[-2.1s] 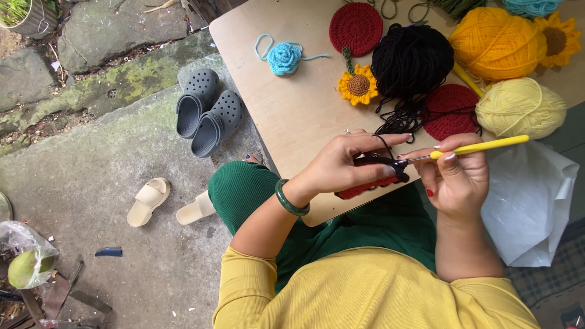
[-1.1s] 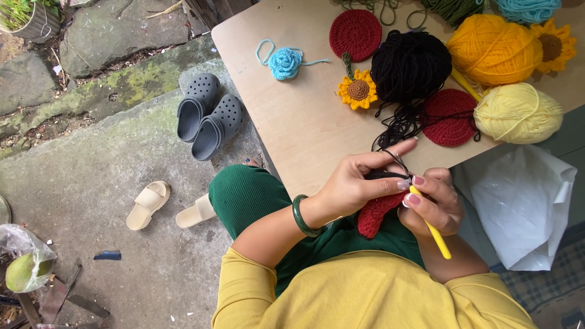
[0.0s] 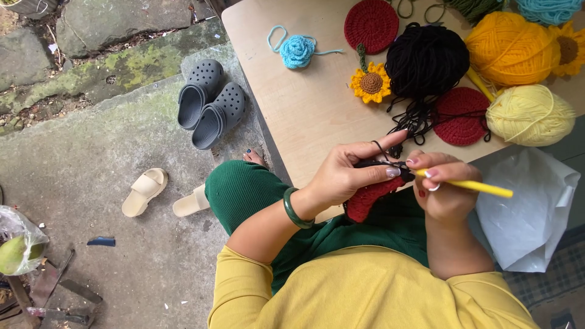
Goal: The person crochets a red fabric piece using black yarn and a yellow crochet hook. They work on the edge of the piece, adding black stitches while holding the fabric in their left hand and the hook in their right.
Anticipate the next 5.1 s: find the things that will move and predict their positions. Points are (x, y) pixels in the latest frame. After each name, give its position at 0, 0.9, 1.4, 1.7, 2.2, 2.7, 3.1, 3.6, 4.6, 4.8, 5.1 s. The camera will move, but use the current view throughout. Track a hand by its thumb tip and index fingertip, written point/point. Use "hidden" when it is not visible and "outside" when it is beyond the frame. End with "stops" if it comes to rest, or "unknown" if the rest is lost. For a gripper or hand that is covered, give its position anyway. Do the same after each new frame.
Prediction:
yellow crochet hook: (457, 182) (464, 172) (458, 153) (458, 157) (458, 167) (438, 154) (435, 128) (442, 128) (444, 129) (450, 135) (448, 176)
red crochet piece with black edging: (373, 192) (356, 187) (357, 185) (353, 192) (362, 191) (370, 182) (373, 173) (376, 159) (365, 171) (363, 172) (368, 171)
left hand: (390, 172)/(401, 154) (387, 178)/(395, 162) (373, 185)/(406, 161) (369, 184)/(405, 160) (374, 177)/(406, 150) (391, 165)/(394, 148) (387, 157)/(397, 136) (384, 161)/(393, 135) (373, 158)/(391, 134) (374, 158)/(391, 133) (380, 156)/(389, 123)
right hand: (433, 179)/(433, 178) (437, 175)/(439, 170) (442, 160)/(433, 159) (438, 165)/(433, 163) (431, 169)/(431, 163) (414, 156)/(411, 146) (424, 131)/(419, 126) (430, 130)/(423, 127) (430, 135)/(422, 133) (430, 143)/(423, 138) (412, 162)/(419, 158)

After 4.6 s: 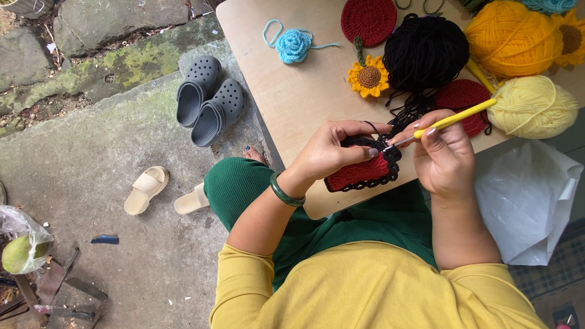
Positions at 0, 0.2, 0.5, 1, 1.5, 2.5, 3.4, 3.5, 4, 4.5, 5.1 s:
yellow crochet hook: (443, 123) (449, 130) (447, 172) (442, 195) (477, 161) (442, 151) (453, 151) (457, 153) (466, 162) (447, 145) (450, 130)
red crochet piece with black edging: (364, 168) (362, 169) (366, 168) (370, 185) (365, 182) (373, 171) (367, 186) (367, 187) (359, 196) (363, 185) (384, 166)
left hand: (371, 154)/(389, 130) (372, 154)/(389, 129) (379, 153)/(387, 119) (379, 171)/(395, 120) (371, 169)/(376, 162) (397, 173)/(400, 153) (396, 185)/(412, 114) (396, 187)/(415, 113) (387, 196)/(423, 127) (392, 189)/(419, 124) (388, 143)/(399, 130)
right hand: (429, 130)/(421, 129) (429, 139)/(422, 134) (410, 158)/(418, 154) (409, 172)/(420, 176) (446, 164)/(442, 165) (434, 155)/(425, 151) (442, 156)/(431, 155) (442, 159)/(433, 156) (441, 172)/(434, 167) (445, 150)/(434, 147) (430, 133)/(430, 128)

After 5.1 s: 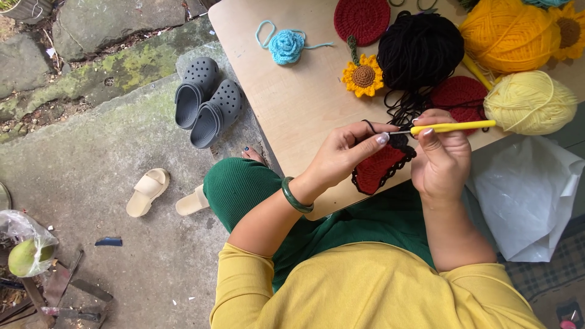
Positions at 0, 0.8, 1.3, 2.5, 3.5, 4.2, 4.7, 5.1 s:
yellow crochet hook: (444, 127) (381, 63) (376, 63) (403, 118) (412, 116) (422, 153) (420, 149) (416, 134)
red crochet piece with black edging: (379, 164) (363, 147) (357, 142) (344, 158) (368, 167) (363, 156) (368, 162) (359, 162)
left hand: (382, 141)/(394, 128) (350, 110)/(357, 111) (344, 107)/(350, 110) (361, 144)/(359, 88) (339, 153)/(337, 152) (363, 140)/(368, 113) (365, 141)/(368, 107) (359, 142)/(363, 117)
right hand: (424, 131)/(424, 125) (372, 120)/(373, 116) (375, 100)/(364, 109) (381, 126)/(382, 119) (410, 128)/(402, 128) (391, 143)/(407, 136) (395, 142)/(414, 134) (406, 139)/(408, 131)

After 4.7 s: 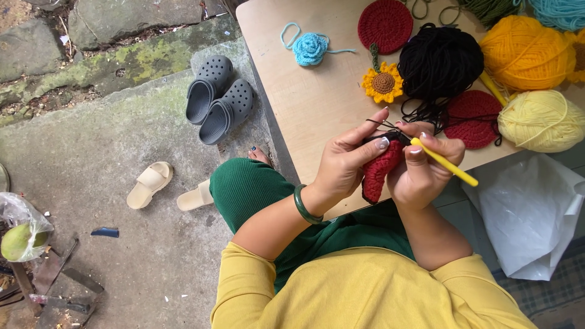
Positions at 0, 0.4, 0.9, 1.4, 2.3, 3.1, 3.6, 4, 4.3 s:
yellow crochet hook: (435, 156) (432, 141) (434, 138) (454, 130) (463, 175) (438, 179) (434, 194) (420, 198) (450, 171)
red crochet piece with black edging: (381, 166) (373, 166) (374, 161) (375, 153) (372, 164) (374, 165) (382, 173) (385, 181) (381, 178)
left hand: (380, 145)/(385, 112) (374, 145)/(380, 122) (372, 146)/(382, 121) (371, 146)/(383, 124) (373, 158)/(390, 133) (383, 160)/(390, 144) (390, 161)/(397, 146) (394, 166)/(405, 146) (388, 161)/(401, 135)
right hand: (410, 148)/(429, 142) (422, 145)/(424, 139) (423, 140)/(426, 135) (424, 138)/(425, 134) (414, 161)/(422, 164) (396, 163)/(405, 161) (404, 164)/(410, 169) (399, 165)/(401, 179) (421, 174)/(427, 166)

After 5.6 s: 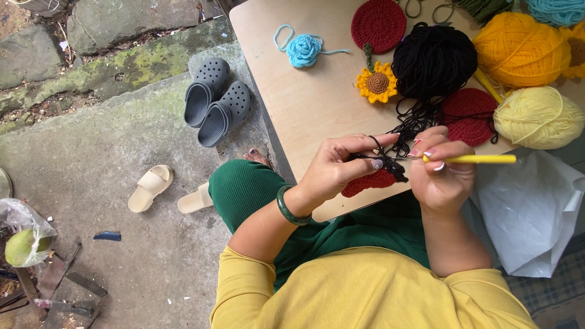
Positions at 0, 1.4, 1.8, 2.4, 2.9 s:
yellow crochet hook: (457, 159) (453, 180) (457, 176) (460, 190) (465, 196)
left hand: (377, 165)/(394, 139) (382, 165)/(393, 147) (380, 169)/(385, 167) (382, 172)/(386, 170) (383, 174)/(385, 174)
right hand: (432, 166)/(433, 159) (423, 176)/(430, 171) (430, 176)/(437, 171) (424, 177)/(434, 179) (427, 183)/(439, 182)

